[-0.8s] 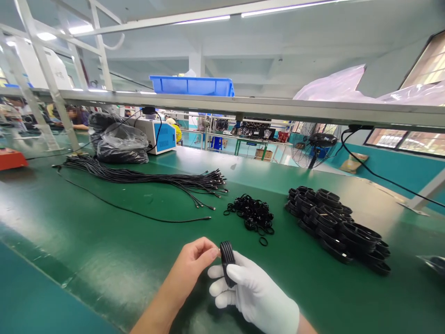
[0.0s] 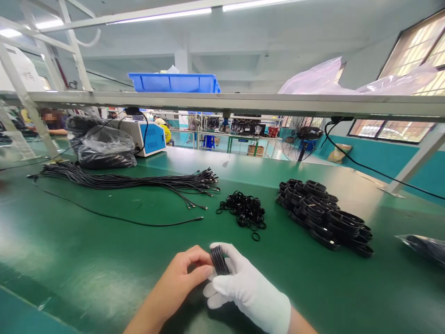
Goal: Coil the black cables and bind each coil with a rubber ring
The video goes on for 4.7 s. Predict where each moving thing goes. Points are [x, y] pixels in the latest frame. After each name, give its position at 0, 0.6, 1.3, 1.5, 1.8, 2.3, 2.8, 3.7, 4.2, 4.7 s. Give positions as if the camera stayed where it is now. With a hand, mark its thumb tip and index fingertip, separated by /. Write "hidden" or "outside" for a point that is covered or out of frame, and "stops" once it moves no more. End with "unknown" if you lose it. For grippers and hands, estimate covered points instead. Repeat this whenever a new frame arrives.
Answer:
coiled black cable: [220, 263] [203, 282] [208, 294] [207, 292] [206, 283] [214, 277] [217, 277] [213, 275] [211, 279] [207, 284]
left hand: [211, 264]/[211, 272] [203, 262]/[213, 259] [207, 268]/[221, 272] [207, 267]/[220, 270] [202, 261]/[214, 258] [200, 249]/[203, 243] [204, 287]/[212, 278] [206, 256]/[212, 248] [200, 265]/[215, 260] [198, 262]/[211, 264]
right hand: [211, 285]/[212, 251] [216, 273]/[212, 269] [219, 301]/[222, 302] [219, 294]/[219, 296] [213, 283]/[208, 268] [225, 290]/[213, 257] [246, 240]/[243, 226] [216, 283]/[203, 263] [202, 306]/[198, 277] [202, 304]/[197, 279]

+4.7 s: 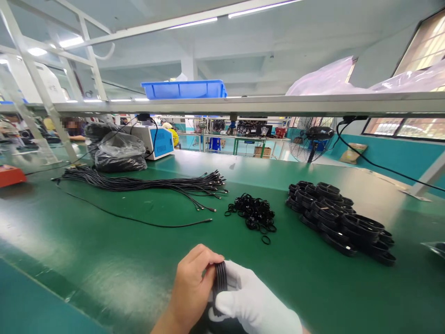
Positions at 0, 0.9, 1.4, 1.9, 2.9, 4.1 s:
coiled black cable: [220, 283] [229, 279] [231, 263] [235, 266] [233, 280] [224, 275]
left hand: [210, 262]/[223, 264] [217, 263]/[224, 248] [223, 274]/[225, 275] [229, 283]/[224, 285] [217, 259]/[226, 245] [214, 258]/[222, 250]
right hand: [217, 301]/[210, 278] [240, 282]/[214, 287] [218, 286]/[227, 240] [221, 292]/[224, 249] [241, 281]/[215, 273] [229, 286]/[215, 269]

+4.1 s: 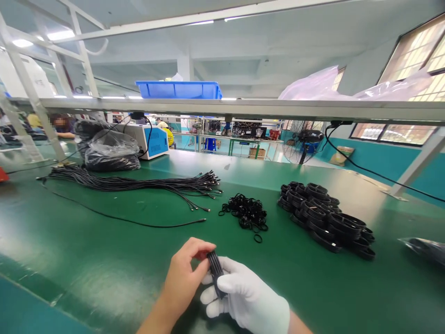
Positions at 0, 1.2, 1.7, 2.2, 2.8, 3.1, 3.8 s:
coiled black cable: [216, 273] [228, 264] [241, 257] [237, 247] [310, 185] hidden hidden
left hand: [207, 257]/[215, 249] [217, 252]/[219, 262] unknown
right hand: [221, 283]/[208, 267] [235, 257]/[219, 255] [247, 247]/[221, 248] [234, 244]/[227, 233] [306, 184]/[308, 182] [315, 174]/[316, 171] [215, 267]/[211, 260]

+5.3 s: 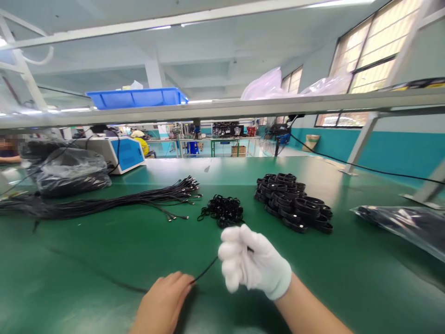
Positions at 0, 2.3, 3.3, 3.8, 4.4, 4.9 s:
left hand: [186, 282]/[194, 287] [200, 302]/[204, 316] [195, 291]/[193, 295] [188, 295]/[197, 302] [191, 304]/[187, 294] [193, 284]/[198, 291]
right hand: [239, 231]/[226, 246] [214, 252]/[207, 250] [201, 302]/[188, 307] [211, 256]/[206, 257] [192, 322]/[175, 330] [197, 304]/[180, 325]

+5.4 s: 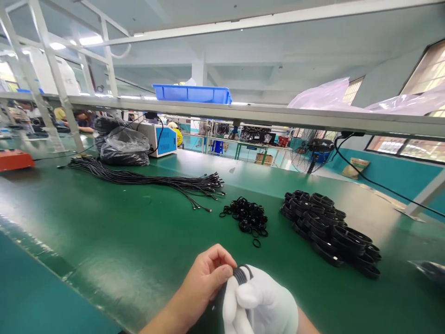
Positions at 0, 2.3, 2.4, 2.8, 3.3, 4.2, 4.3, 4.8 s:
long black cable: [238, 278] [229, 301] [230, 299] [230, 282] [225, 285] [231, 276] stops
left hand: [235, 269]/[229, 272] [220, 282]/[234, 298] [219, 281]/[234, 293] [221, 274]/[226, 270] [215, 273]/[226, 269] [215, 269]/[225, 264] [215, 275]/[221, 269] [212, 271]/[217, 271]
right hand: [240, 292]/[223, 307] outside/[211, 261] unknown

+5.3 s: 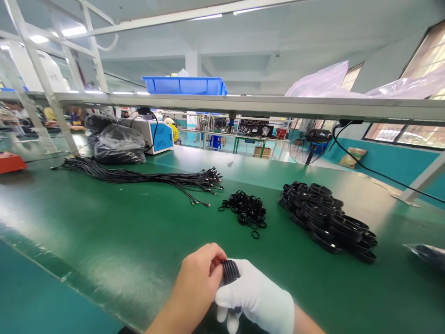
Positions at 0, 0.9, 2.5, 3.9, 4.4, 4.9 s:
long black cable: [231, 277] [240, 271] [237, 249] [245, 251] [253, 258] [248, 266]
left hand: [216, 265]/[225, 268] [227, 263]/[230, 263] [217, 263]/[219, 269] [235, 270]/[237, 284] [237, 254]/[235, 254] [236, 253]/[247, 239]
right hand: [221, 303]/[216, 295] [227, 296]/[225, 282] [237, 260]/[239, 251] [248, 281]/[240, 251] [254, 283]/[240, 251] [256, 280]/[223, 259]

